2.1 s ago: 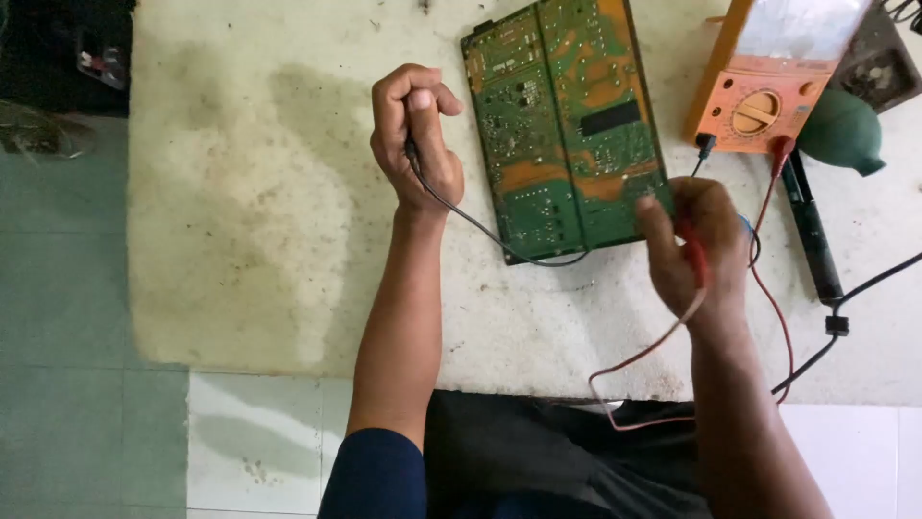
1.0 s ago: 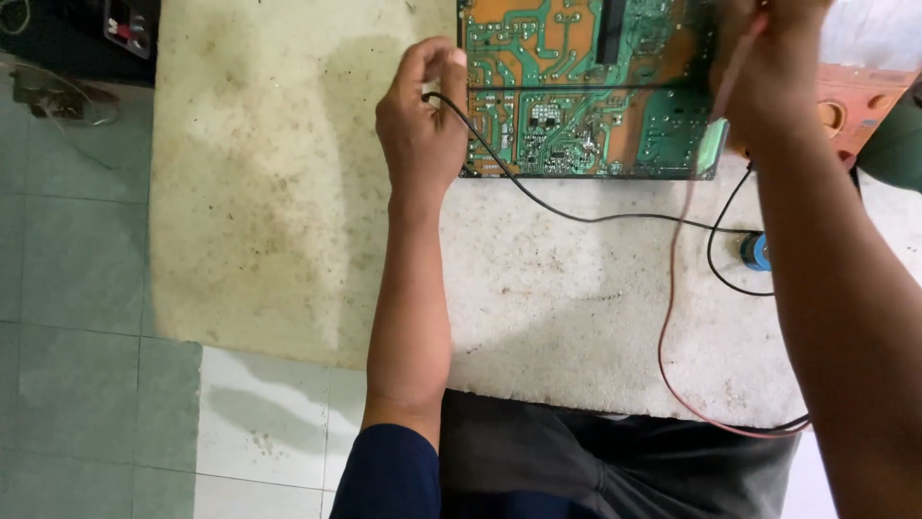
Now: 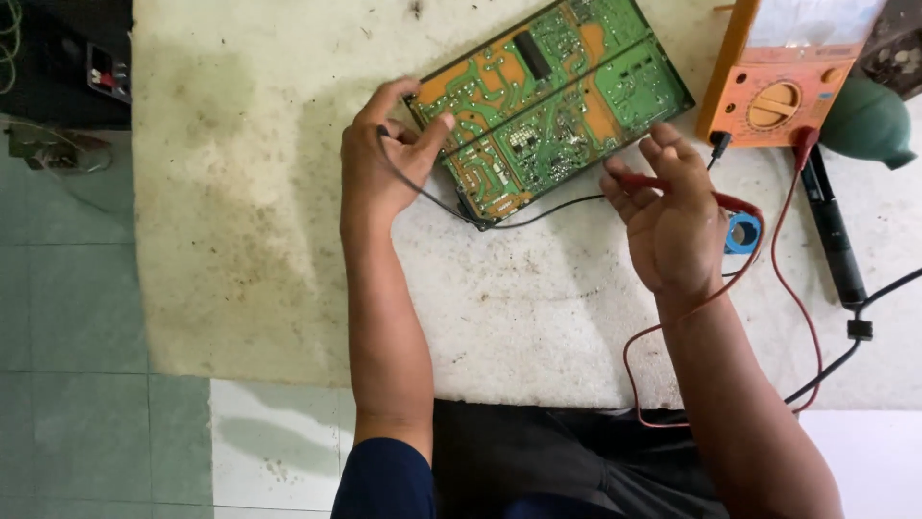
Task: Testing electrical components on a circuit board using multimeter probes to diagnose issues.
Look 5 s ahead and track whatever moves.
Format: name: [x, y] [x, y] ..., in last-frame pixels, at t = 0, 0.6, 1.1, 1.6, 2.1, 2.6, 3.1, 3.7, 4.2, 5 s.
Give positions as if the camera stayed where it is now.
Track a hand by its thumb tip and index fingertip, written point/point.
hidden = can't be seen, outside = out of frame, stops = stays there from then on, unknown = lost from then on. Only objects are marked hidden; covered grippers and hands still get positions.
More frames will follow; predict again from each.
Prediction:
green circuit board: [547, 104] [553, 103] [552, 126] [555, 128] [555, 128] [546, 125] stops
red multimeter probe: [655, 185] [664, 201] [701, 211] [692, 247] [676, 212] [666, 219] [691, 222] [683, 193] [680, 193] [669, 189]
black multimeter probe: [382, 133] [429, 119] [445, 168] [500, 155] [517, 151] [478, 92] [521, 122] [540, 157] [533, 163] [531, 158]
left hand: [451, 121]/[424, 88] [436, 89]/[427, 104] [485, 158]/[461, 191] [524, 138]/[536, 125] [540, 153]/[541, 141] [500, 92]/[503, 67] [550, 123]/[552, 101] [565, 152]/[572, 143] [557, 159]/[559, 156] [562, 157]/[565, 158]
right hand: [660, 157]/[652, 133] [655, 170]/[637, 143] [699, 161]/[671, 131] [659, 207]/[642, 185] [632, 180]/[637, 161] [645, 171]/[637, 158] [667, 191]/[650, 169] [650, 175]/[660, 163] [647, 173]/[658, 166] [646, 168]/[648, 149]

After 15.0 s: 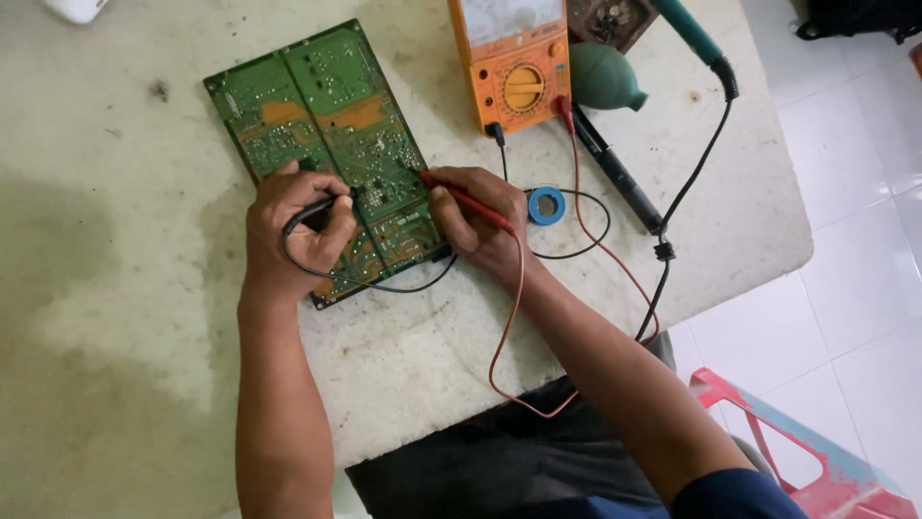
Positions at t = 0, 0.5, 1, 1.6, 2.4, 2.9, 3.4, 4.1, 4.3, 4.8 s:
red multimeter probe: [464, 198] [464, 198] [464, 197] [466, 197] [463, 216] [445, 231] [439, 224] [433, 232] [427, 233] [435, 233]
right hand: [435, 185]/[428, 167] [434, 188]/[426, 169] [434, 187]/[426, 168] [434, 186]/[427, 169] [427, 196]/[424, 183] [406, 207]/[416, 201] [426, 209]/[409, 208] [413, 221]/[411, 229] [410, 235]/[401, 231] [419, 229]/[409, 231]

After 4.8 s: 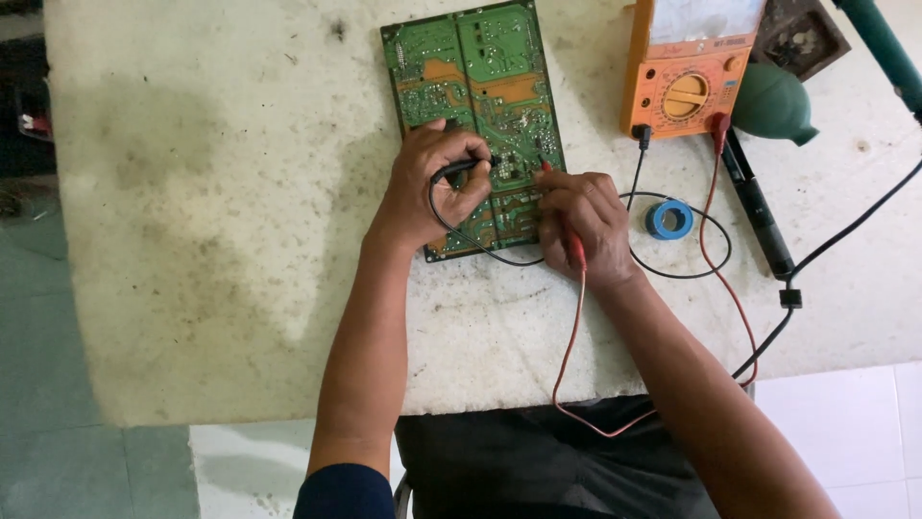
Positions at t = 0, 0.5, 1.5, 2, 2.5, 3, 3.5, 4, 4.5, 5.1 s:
red multimeter probe: [565, 216] [561, 215] [551, 207] stops
right hand: [550, 209]/[540, 208] [550, 207]/[538, 211] [541, 206]/[526, 200] [532, 206]/[515, 202] [529, 203]/[515, 203] [530, 204]/[516, 203] [533, 206]/[519, 202] stops

